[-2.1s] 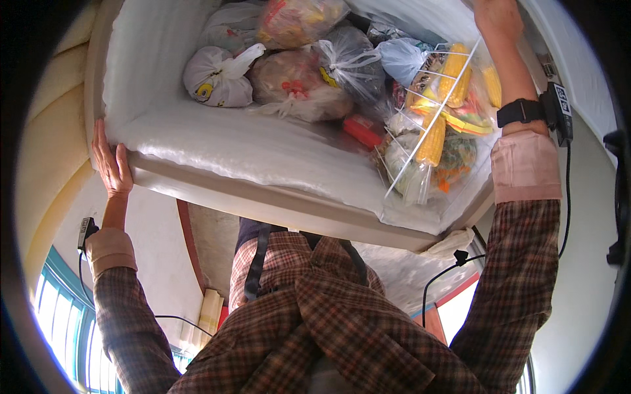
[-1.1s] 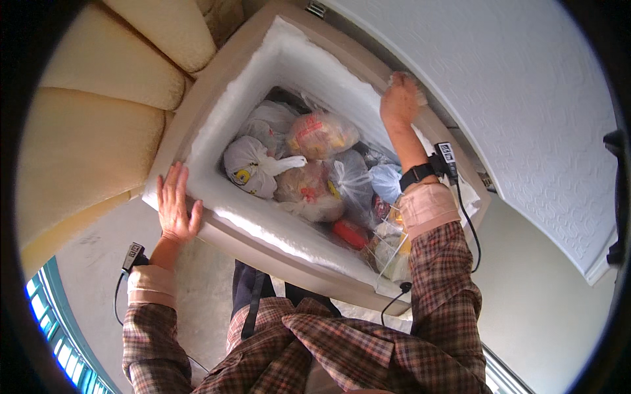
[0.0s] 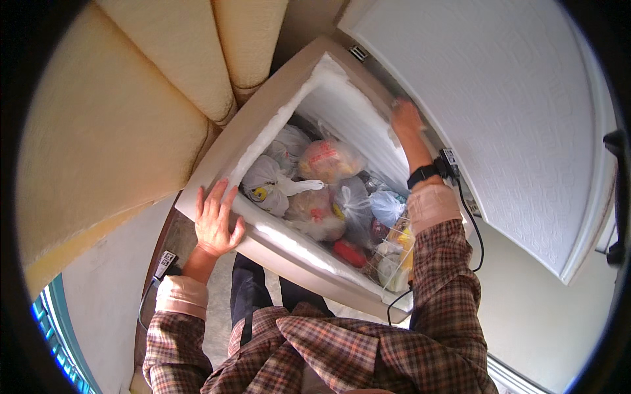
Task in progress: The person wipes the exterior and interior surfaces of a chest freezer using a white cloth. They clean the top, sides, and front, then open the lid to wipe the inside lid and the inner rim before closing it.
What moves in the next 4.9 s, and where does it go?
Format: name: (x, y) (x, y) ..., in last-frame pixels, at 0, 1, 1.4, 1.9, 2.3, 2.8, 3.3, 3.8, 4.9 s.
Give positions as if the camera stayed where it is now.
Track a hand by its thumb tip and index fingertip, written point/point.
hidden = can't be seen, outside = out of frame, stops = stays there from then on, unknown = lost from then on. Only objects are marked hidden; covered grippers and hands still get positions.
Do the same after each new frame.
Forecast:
off-white crumpled cloth: (406, 116) (328, 41) (263, 101) (299, 63) (228, 152) (251, 230) (217, 180) (296, 255) (301, 254)
left hand: (239, 219)/(234, 187) (243, 221)/(238, 191) (242, 217)/(237, 189) (241, 215)/(239, 190) (250, 219)/(250, 203) (257, 267)/(254, 258) (244, 268)/(240, 264) (217, 240)/(208, 226) unknown
right hand: (394, 106)/(395, 97) (321, 50)/(318, 38) (243, 124)/(240, 116) (297, 66)/(298, 60) (210, 170)/(211, 162) (249, 244)/(246, 234) (194, 193)/(196, 185) (293, 260)/(297, 251) (290, 267)/(296, 257)

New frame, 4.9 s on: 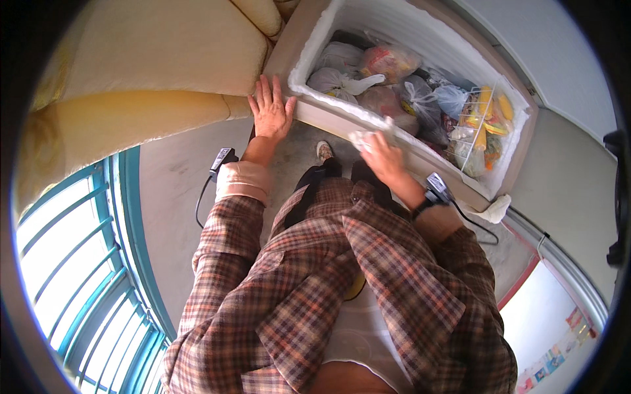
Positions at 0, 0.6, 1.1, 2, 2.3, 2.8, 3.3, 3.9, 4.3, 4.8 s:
off-white crumpled cloth: (371, 136) (387, 143) (412, 159) (455, 184) (418, 149) (436, 170) (453, 190) (404, 162) stops
bright white cloth: (496, 209) (496, 209) (496, 209) (496, 209) (496, 209) (496, 209) (496, 209) (496, 190) (509, 155) (497, 183)
right hand: (363, 152)/(367, 139) (362, 155)/(368, 140) (396, 173)/(405, 161) (440, 185)/(448, 182) (396, 157)/(405, 148) (425, 179)/(429, 173) (463, 197)/(462, 184) (490, 195)/(505, 184) (502, 153)/(518, 144) (496, 190)/(504, 177)

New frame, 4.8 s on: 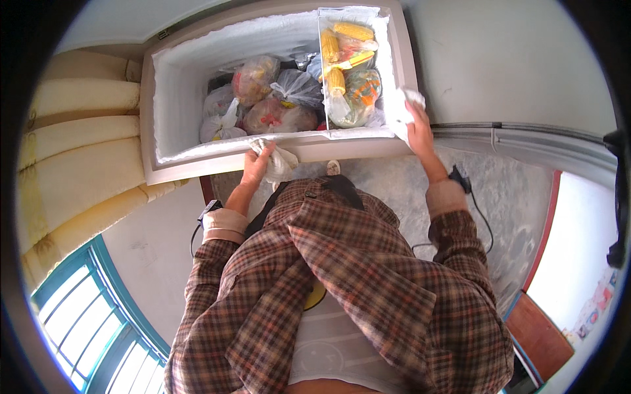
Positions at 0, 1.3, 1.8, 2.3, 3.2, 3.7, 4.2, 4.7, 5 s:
off-white crumpled cloth: (277, 160) (222, 200) (230, 230) (226, 233) (213, 229) (217, 233) (249, 234) (398, 243) (413, 243)
bright white cloth: (402, 111) (199, 191) (207, 229) (204, 228) (198, 213) (207, 212) (250, 210) (420, 210) (446, 212)
chest freezer lid: (128, 22) (128, 22) hidden hidden (243, 83) (264, 87) stops
left hand: (271, 146)/(274, 148) (200, 197)/(205, 189) (214, 225)/(215, 222) (211, 225)/(212, 225) (206, 219)/(203, 217) (215, 222)/(211, 218) (257, 220)/(248, 213) (412, 224)/(413, 209) (439, 215)/(436, 210)
right hand: (410, 120)/(408, 99) (193, 110)/(177, 94) unknown

